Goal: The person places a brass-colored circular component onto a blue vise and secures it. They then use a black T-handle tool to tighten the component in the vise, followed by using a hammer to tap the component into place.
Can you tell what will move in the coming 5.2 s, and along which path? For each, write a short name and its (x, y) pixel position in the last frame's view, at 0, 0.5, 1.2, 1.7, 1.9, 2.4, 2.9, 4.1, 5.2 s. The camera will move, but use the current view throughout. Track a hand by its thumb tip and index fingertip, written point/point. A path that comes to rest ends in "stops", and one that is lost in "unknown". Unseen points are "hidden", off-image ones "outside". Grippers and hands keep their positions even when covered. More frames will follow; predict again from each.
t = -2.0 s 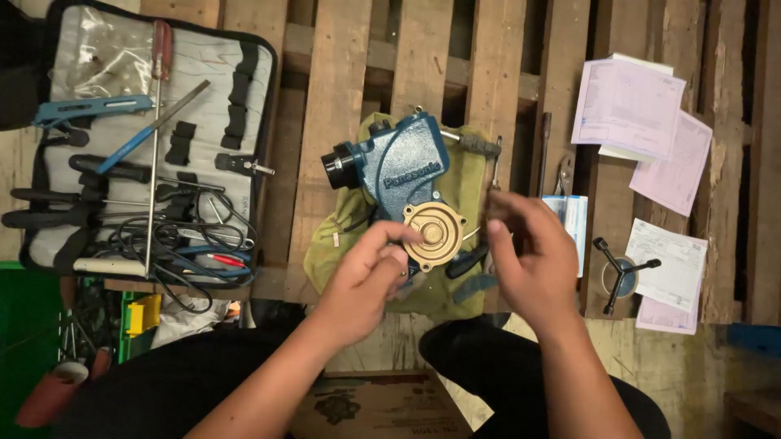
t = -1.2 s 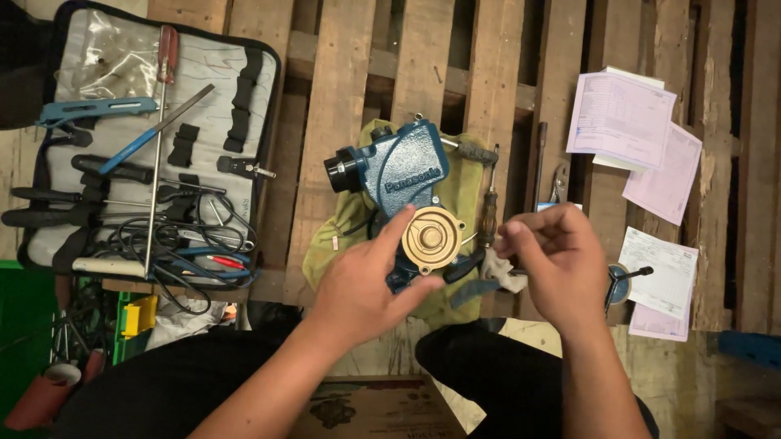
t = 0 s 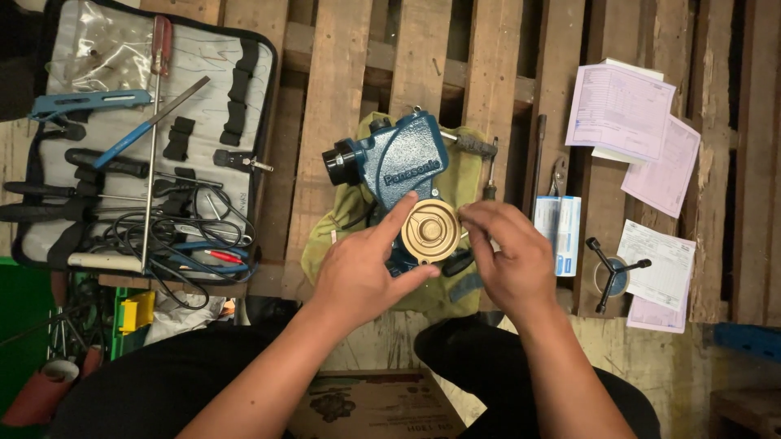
small silver bolt: hidden hidden hidden hidden hidden hidden hidden (368, 230) (439, 213)
left hand: (434, 271)/(415, 195) (434, 270)/(416, 193) (435, 271)/(416, 195) (438, 277)/(415, 195) (437, 279)/(417, 193) (436, 277)/(416, 194) (436, 279)/(414, 192) (363, 219)/(387, 172) (373, 219)/(392, 202)
right hand: (468, 226)/(462, 212) (456, 225)/(461, 213) (463, 225)/(461, 212) (458, 219)/(473, 209) (463, 217)/(459, 213) (461, 226)/(464, 222) (461, 225)/(466, 223) (456, 216)/(464, 215) (449, 215)/(448, 205)

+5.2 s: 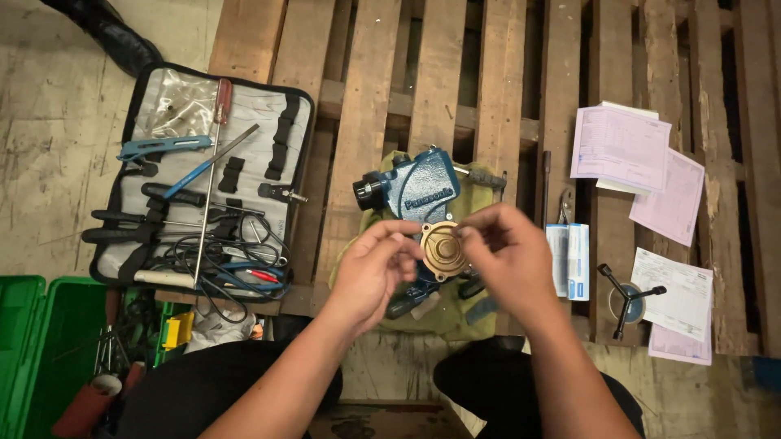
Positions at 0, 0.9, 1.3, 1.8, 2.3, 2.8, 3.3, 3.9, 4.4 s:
round brass cover: (445, 248) (439, 249) (433, 250) (426, 249) stops
small silver bolt: (455, 232) (430, 226) (426, 228) (425, 228) (423, 228) hidden hidden hidden hidden
left hand: (398, 238)/(415, 224) (428, 266)/(424, 225) (426, 265)/(422, 226) (426, 265)/(408, 238) (428, 266)/(415, 255) (431, 275)/(419, 258) (436, 283)/(420, 257) stops
right hand: (464, 233)/(463, 225) (443, 222)/(435, 211) (436, 228)/(430, 218) (429, 230)/(425, 223) (428, 230)/(428, 223) (427, 229)/(426, 224) (423, 230)/(431, 229) stops

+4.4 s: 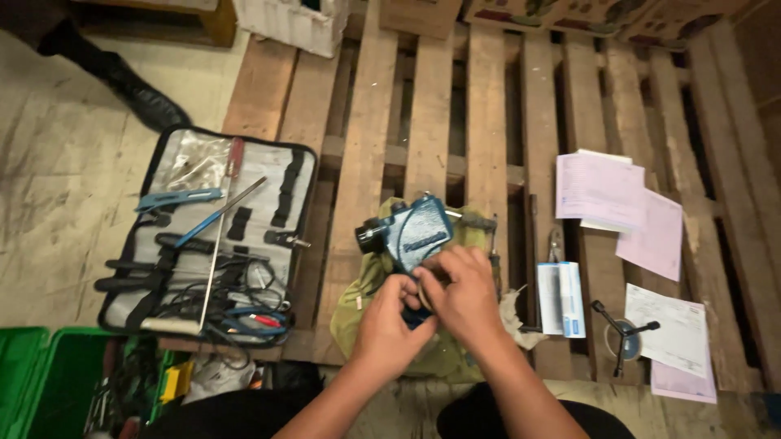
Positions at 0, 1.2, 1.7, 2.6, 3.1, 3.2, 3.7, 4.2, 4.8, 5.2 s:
round brass cover: (425, 294) hidden hidden hidden hidden hidden hidden hidden hidden (443, 289)
left hand: (433, 320)/(416, 295) (410, 274)/(411, 271) (409, 279)/(411, 269) (409, 278)/(413, 269) (410, 276)/(413, 269) (408, 277)/(413, 270) (408, 281)/(411, 269) (408, 280)/(411, 269) (420, 271)/(421, 267) (439, 270)/(416, 260)
right hand: (419, 271)/(428, 271) (420, 275)/(417, 269) (420, 272)/(422, 264) (421, 272)/(425, 268) (420, 274)/(423, 267) (420, 272)/(431, 279) (421, 270)/(428, 270) (418, 265)/(439, 280) (432, 266)/(440, 274) (501, 270)/(498, 275)

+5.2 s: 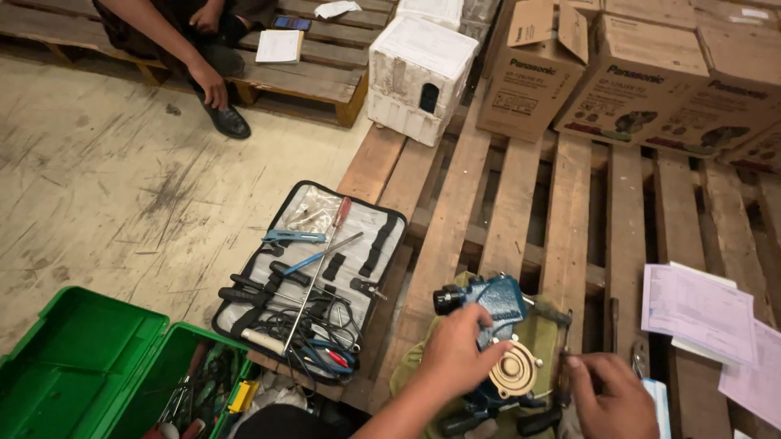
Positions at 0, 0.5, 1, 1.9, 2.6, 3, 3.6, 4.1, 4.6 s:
small silver bolt: hidden hidden hidden hidden hidden hidden hidden (517, 360) (515, 389)
left hand: (511, 344)/(490, 330) (504, 341)/(485, 339) (499, 333)/(481, 342) (513, 347)/(492, 337) (500, 345)/(497, 326) (501, 345)/(503, 320) (495, 351)/(504, 295) (517, 374)/(524, 306) (482, 392)/(509, 342)
right hand: (574, 361)/(570, 367) (632, 413)/(621, 413) outside (561, 339)/(556, 334) (541, 366)/(541, 356) (538, 361)/(538, 359) (541, 353)/(546, 341) (516, 364)/(523, 348) (519, 392)/(513, 381)

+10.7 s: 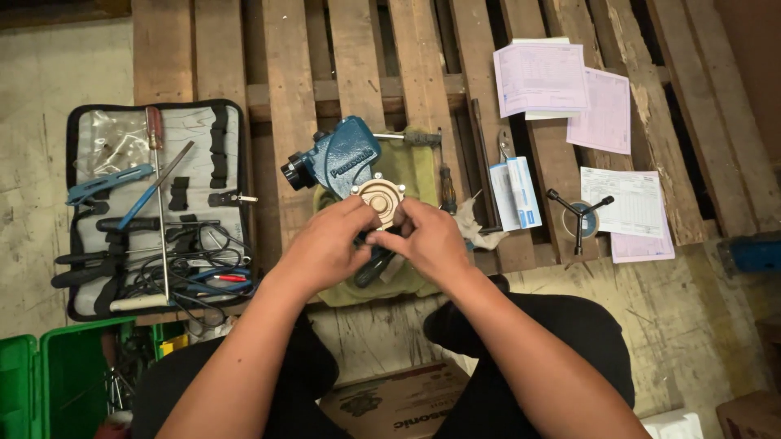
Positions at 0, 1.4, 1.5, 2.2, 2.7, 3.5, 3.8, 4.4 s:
black three-way socket wrench: (580, 213) (580, 213) (580, 213) (580, 213) (580, 213) (578, 213) (585, 153) (448, 184)
left hand: (366, 251)/(366, 234) (380, 238)/(384, 234) (380, 237)/(384, 234) (384, 236)/(385, 230) (384, 238)/(386, 231) (387, 243)/(397, 228) (387, 234)/(392, 219) (381, 236)/(386, 222)
right hand: (373, 242)/(400, 226) (457, 170)/(452, 176) (484, 159)/(475, 167) (585, 133)/(565, 151) (706, 149)/(674, 160) (572, 217)/(576, 210) (578, 153)/(582, 146) (453, 192)/(447, 160)

